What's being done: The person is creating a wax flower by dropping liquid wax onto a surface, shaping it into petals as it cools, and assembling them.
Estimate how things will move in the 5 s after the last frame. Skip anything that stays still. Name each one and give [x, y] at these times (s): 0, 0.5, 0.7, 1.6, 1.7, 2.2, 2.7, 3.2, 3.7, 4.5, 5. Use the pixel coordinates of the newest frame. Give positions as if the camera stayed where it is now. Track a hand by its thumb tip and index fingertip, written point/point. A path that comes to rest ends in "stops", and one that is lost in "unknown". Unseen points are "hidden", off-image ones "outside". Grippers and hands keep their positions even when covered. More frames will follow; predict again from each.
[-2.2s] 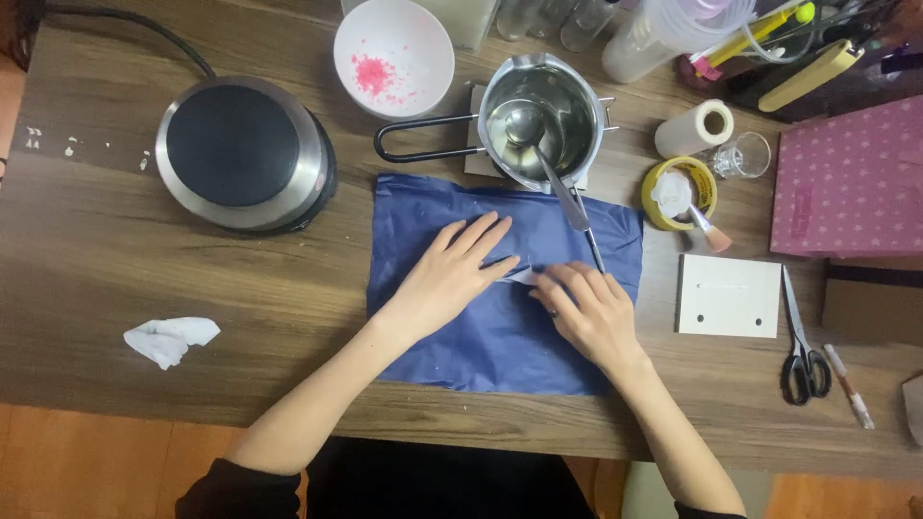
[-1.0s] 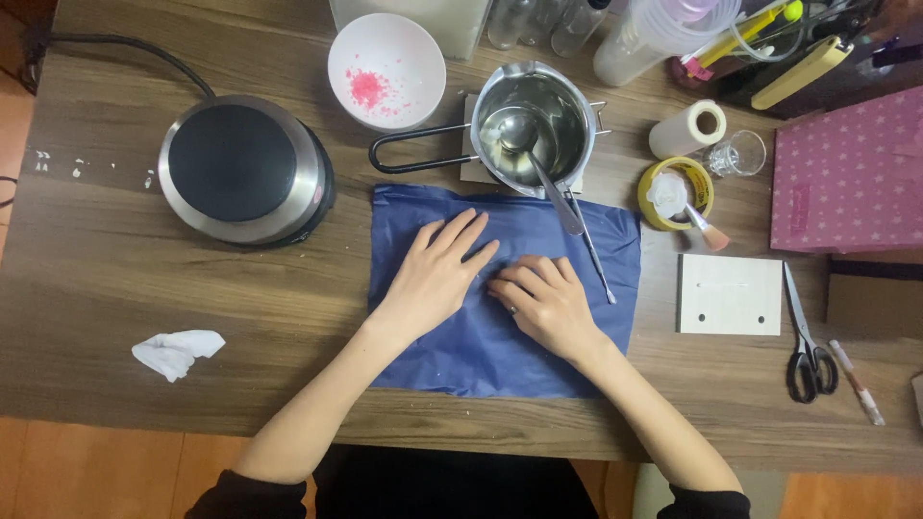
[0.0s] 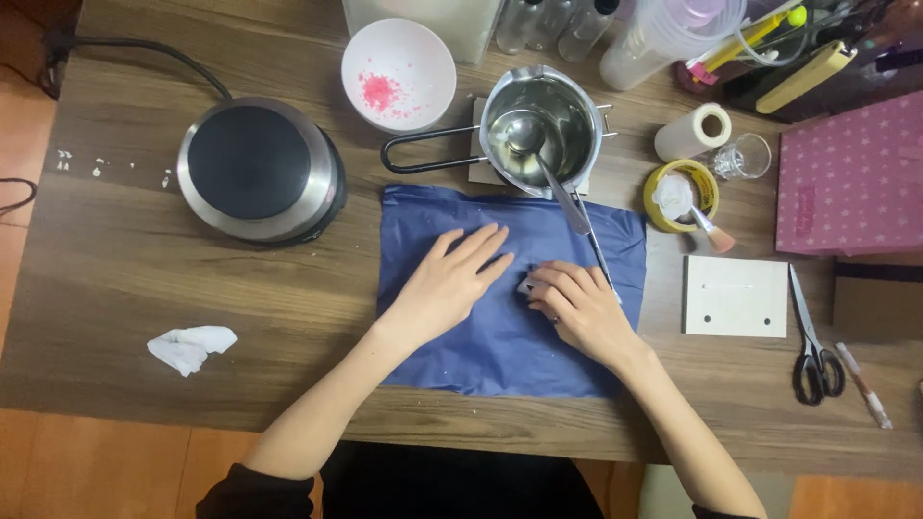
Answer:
thin white wax petal: [526, 285] [529, 287] [545, 280] [686, 193] [617, 159] [517, 130] [517, 130] hidden hidden hidden hidden
metal spoon: [551, 177] [551, 177] [551, 177] [551, 177] [551, 177] [551, 177] [568, 166] [594, 164] [588, 158] [607, 148] [596, 158]
left hand: [482, 280]/[508, 259] [497, 302]/[518, 259] [488, 310]/[520, 275] [507, 343]/[511, 295] [508, 350]/[518, 296] [499, 340]/[507, 303] [508, 340]/[519, 291] [514, 339]/[512, 294] [510, 334]/[506, 294] [501, 324]/[509, 287] [504, 311]/[495, 280]
right hand: [533, 298]/[534, 293] [539, 283]/[530, 285] [565, 282]/[549, 287] [694, 206]/[708, 204] [629, 162]/[640, 150] [615, 193]/[621, 180] [589, 179]/[588, 168] [637, 158]/[619, 158] [648, 159]/[633, 155] [676, 160]/[657, 157] [664, 166]/[648, 162]

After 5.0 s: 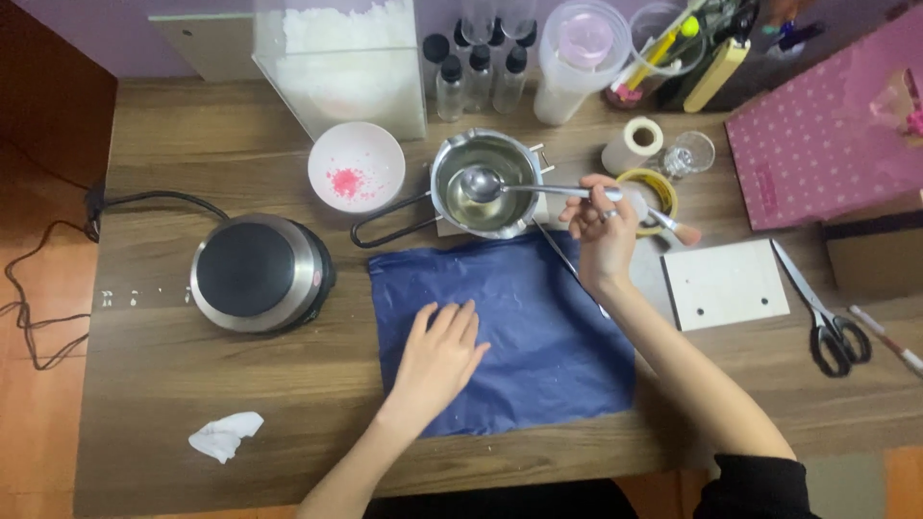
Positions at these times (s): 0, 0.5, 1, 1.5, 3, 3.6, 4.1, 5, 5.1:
metal spoon: [539, 189] [544, 195] [583, 260] [569, 290] [561, 298] stops
left hand: [489, 346]/[475, 319] [472, 322]/[460, 323] [478, 312]/[463, 314] [476, 308]/[463, 313] [464, 311]/[446, 325] [459, 312]/[442, 331] stops
right hand: [599, 183]/[585, 182] [601, 187]/[586, 184] [652, 253]/[636, 249] [626, 278]/[611, 274] [618, 282]/[603, 284] stops

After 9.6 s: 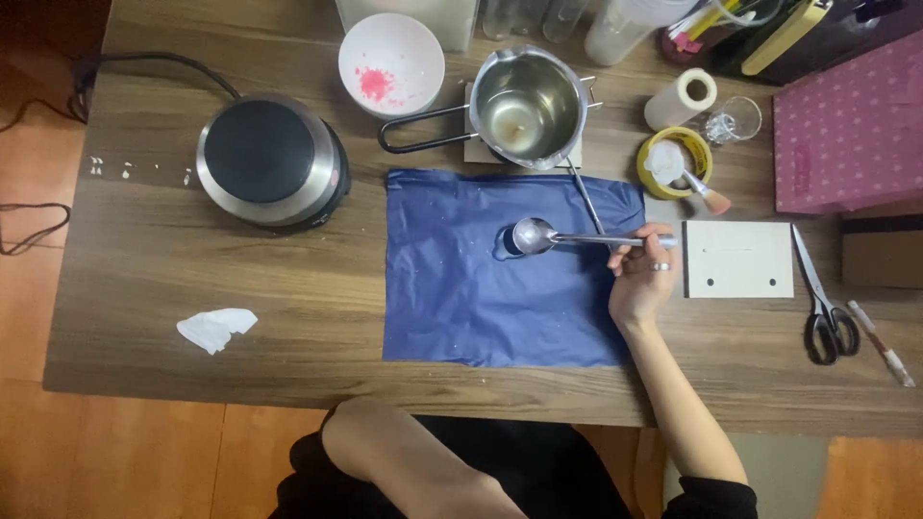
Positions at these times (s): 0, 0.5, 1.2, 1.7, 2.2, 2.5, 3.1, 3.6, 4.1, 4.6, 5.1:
metal spoon: [590, 239] [590, 237] [593, 242] [596, 236] [595, 235] [618, 208] [572, 129] [562, 130] stops
right hand: [656, 233]/[641, 233] [655, 230]/[640, 232] [654, 238]/[642, 243] [659, 235]/[643, 234] [659, 233]/[641, 231] [693, 202]/[675, 202] [619, 129]/[611, 120] [584, 220]/[592, 222] [615, 204]/[610, 217] [605, 212]/[613, 210] [600, 213]/[610, 218]

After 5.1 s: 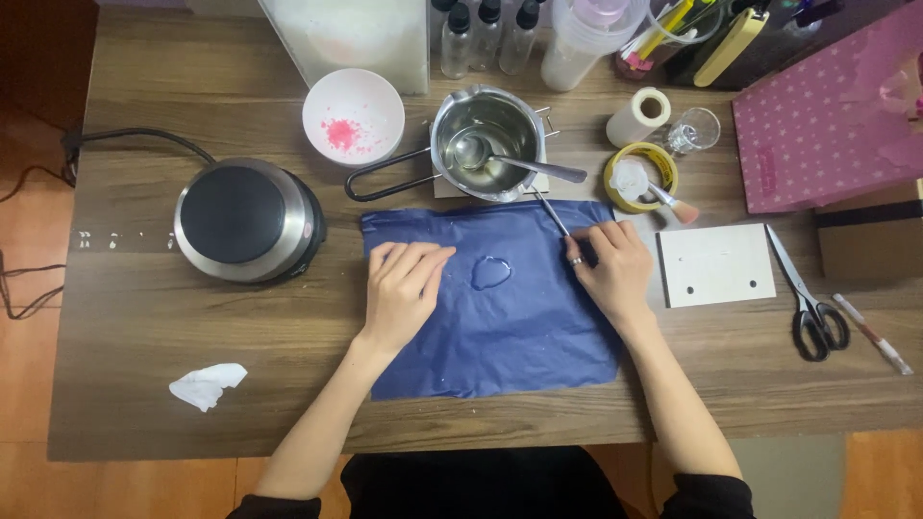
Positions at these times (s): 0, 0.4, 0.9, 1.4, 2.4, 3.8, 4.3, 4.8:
thin metal sculpting tool: [561, 228] [572, 221] [562, 238] [564, 243] [607, 237] [606, 249] stops
left hand: [442, 257]/[454, 254] [438, 253]/[447, 252] [440, 254]/[444, 254] [416, 245]/[396, 207] [401, 240]/[403, 239] [485, 305]/[481, 246] [470, 288]/[460, 294] [468, 284]/[443, 312]
right hand: [569, 237]/[579, 241] [596, 232]/[601, 235] [578, 241]/[578, 241] [574, 243]/[571, 241] [619, 254]/[617, 243] [533, 302]/[513, 265] [532, 302]/[529, 290] [535, 287]/[561, 312]

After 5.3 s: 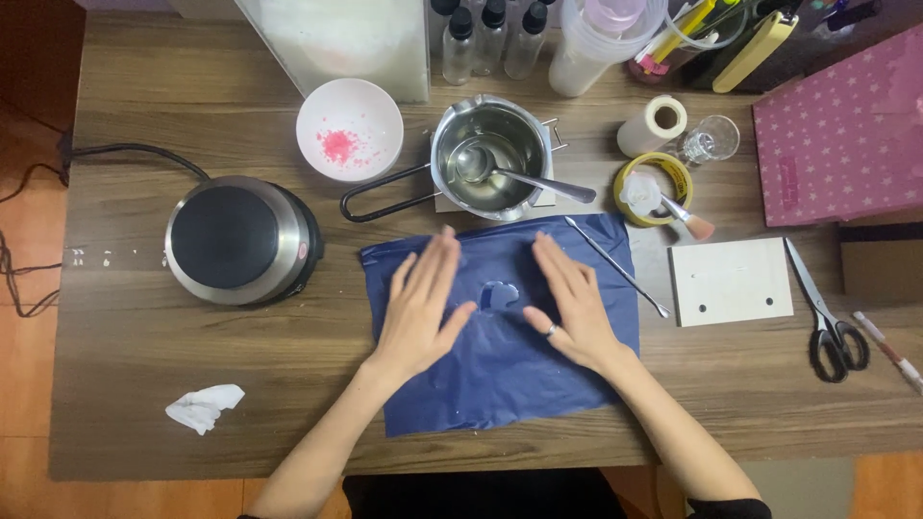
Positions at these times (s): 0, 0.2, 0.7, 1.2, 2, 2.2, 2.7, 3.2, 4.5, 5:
left hand: [474, 303]/[459, 241] [463, 290]/[435, 231] [472, 306]/[477, 283] [458, 299]/[473, 294] [463, 305]/[482, 288] [459, 304]/[482, 287] [449, 300]/[482, 286] [448, 298]/[481, 288] [488, 338]/[480, 323] [492, 337]/[485, 325]
right hand: [523, 308]/[533, 247] [525, 300]/[548, 235] [507, 331]/[514, 262] [505, 336]/[504, 275] [504, 337]/[499, 278] [505, 337]/[500, 279] [507, 337]/[500, 279] [510, 335]/[506, 279] [528, 325]/[527, 296] [527, 335]/[523, 314]

